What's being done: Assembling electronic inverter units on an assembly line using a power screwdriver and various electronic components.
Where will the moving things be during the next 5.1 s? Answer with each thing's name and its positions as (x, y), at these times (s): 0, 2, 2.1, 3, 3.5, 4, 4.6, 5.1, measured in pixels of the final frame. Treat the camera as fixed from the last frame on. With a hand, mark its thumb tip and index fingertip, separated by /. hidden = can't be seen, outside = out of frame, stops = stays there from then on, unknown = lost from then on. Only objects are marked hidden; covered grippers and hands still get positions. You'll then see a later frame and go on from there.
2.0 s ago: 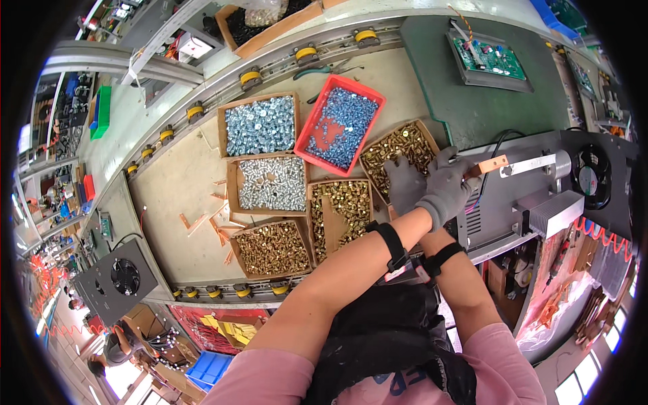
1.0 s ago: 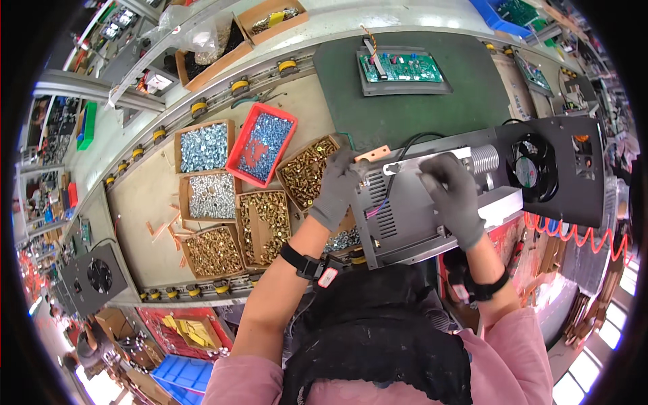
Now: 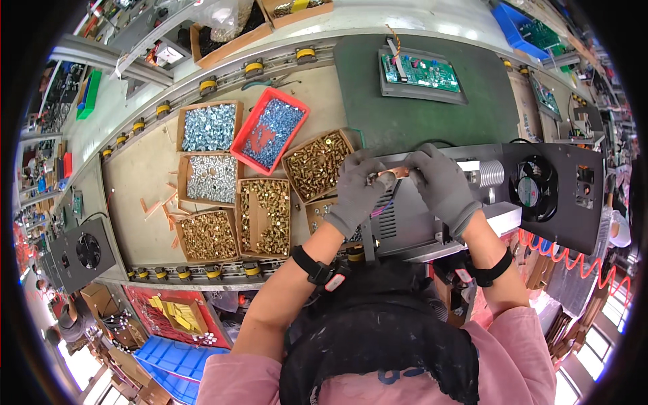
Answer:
left hand: (388, 180)/(382, 172) (331, 159)/(332, 152) (353, 166)/(353, 162) (392, 181)/(389, 171) (395, 183)/(384, 169) (389, 186)/(386, 169) (389, 180)/(390, 164) (390, 179)/(388, 164)
right hand: (416, 170)/(413, 163) (404, 174)/(408, 159) (405, 175)/(409, 159) (401, 174)/(404, 154) (400, 171)/(401, 154) (425, 165)/(423, 155) (396, 173)/(397, 175) (401, 200)/(403, 195)

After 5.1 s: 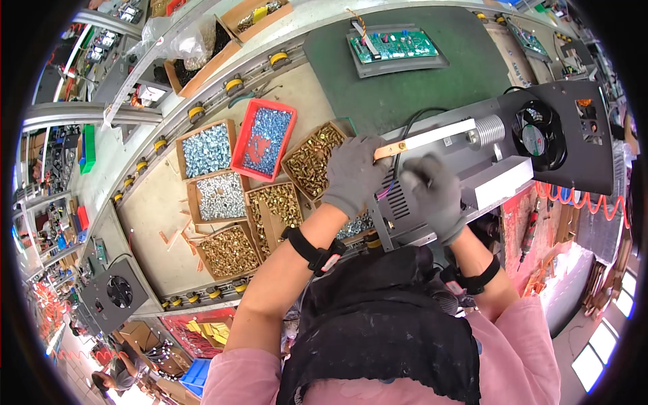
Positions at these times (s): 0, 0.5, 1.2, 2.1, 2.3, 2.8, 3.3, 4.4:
red pneumatic screwdriver: (530, 230) (530, 230) (530, 230) (528, 218) (546, 228) (614, 226) (561, 143) (488, 102)
left hand: (387, 158)/(381, 144) (391, 156)/(383, 145) (387, 159)/(382, 145) (346, 215)/(345, 210) (357, 218)/(348, 214) (330, 218)/(334, 205) (309, 221)/(308, 214) (334, 210)/(335, 204)
right hand: (401, 177)/(402, 172) (391, 147)/(394, 141) (404, 141)/(410, 116) (524, 226)/(528, 227) (549, 221)/(545, 225) (631, 239)/(628, 193) (574, 164)/(553, 87) (477, 128)/(452, 69)

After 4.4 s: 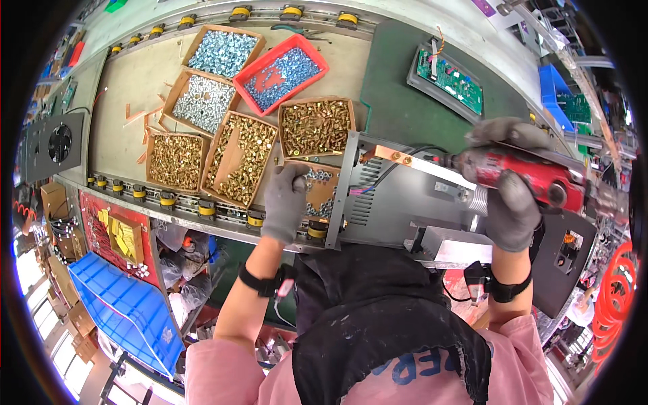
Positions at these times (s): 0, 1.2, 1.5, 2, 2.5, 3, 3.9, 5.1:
red pneumatic screwdriver: (518, 174) (456, 164) (454, 166) (461, 167) (502, 195) (489, 179) (485, 180) (481, 177)
left hand: (301, 178)/(306, 173) (383, 167)/(394, 159) (379, 176)/(391, 173) (326, 182)/(334, 183) (307, 189)/(304, 187) (307, 176)/(308, 174) (391, 164)/(399, 164) (399, 178)/(408, 163)
right hand: (511, 184)/(518, 126) (423, 165)/(426, 139) (422, 164)/(428, 147) (424, 167)/(430, 137) (474, 195)/(494, 152) (455, 173)/(472, 139) (452, 176)/(464, 140) (432, 174)/(439, 161)

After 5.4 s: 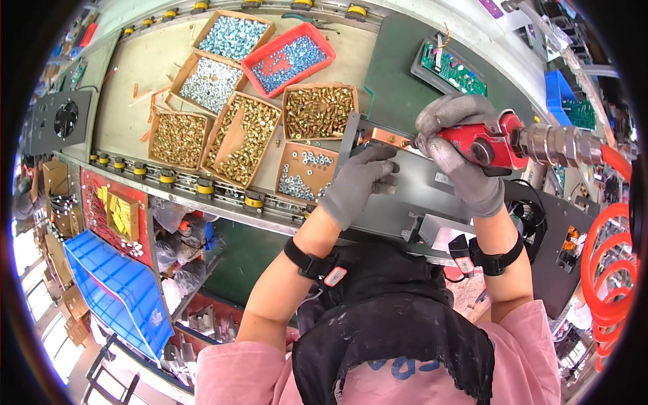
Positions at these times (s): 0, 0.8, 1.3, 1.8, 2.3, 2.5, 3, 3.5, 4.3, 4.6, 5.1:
red pneumatic screwdriver: (481, 145) (475, 297) (464, 303) (452, 309) stops
gray pneumatic driver with long socket shaft: hidden hidden outside hidden (547, 112) (520, 159) (475, 184) (470, 179) (588, 94) hidden hidden
dark inverter chassis with fan: (446, 200) (446, 200) (446, 200) (446, 200) (449, 213) (449, 218) (441, 223) (442, 223) (445, 208) (434, 207) (424, 205)
left hand: (386, 165)/(395, 155) (341, 106)/(341, 101) (336, 119)/(340, 114) (296, 122)/(302, 118) (358, 147)/(348, 108) (383, 166)/(369, 116) (384, 154)/(363, 119) (384, 154)/(363, 123) (356, 150)/(351, 135) (333, 145)/(325, 134) (321, 145)/(317, 124)
right hand: (434, 144)/(443, 128) (456, 296)/(467, 295) (462, 301)/(470, 284) unknown

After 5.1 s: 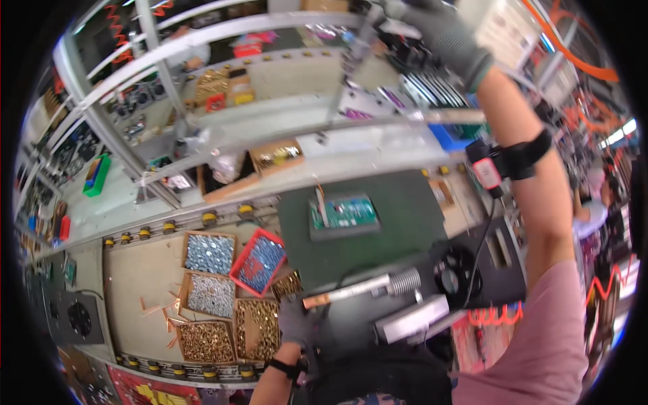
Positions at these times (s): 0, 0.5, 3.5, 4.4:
dark inverter chassis with fan: (405, 302) (398, 301) outside hidden
left hand: (314, 311)/(304, 299) (303, 333)/(285, 322) outside unknown
right hand: (401, 14)/(402, 7) (532, 249)/(527, 229) outside outside

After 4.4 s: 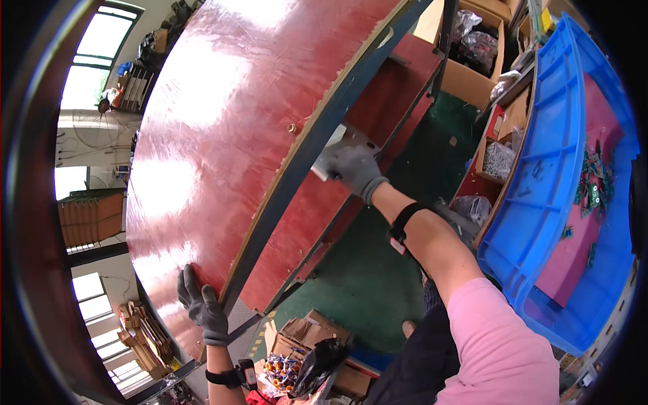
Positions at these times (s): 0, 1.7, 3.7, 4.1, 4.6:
metal plate module with heat sink and components: (339, 150) hidden outside outside outside
right hand: (337, 170)/(335, 164) outside outside outside outside

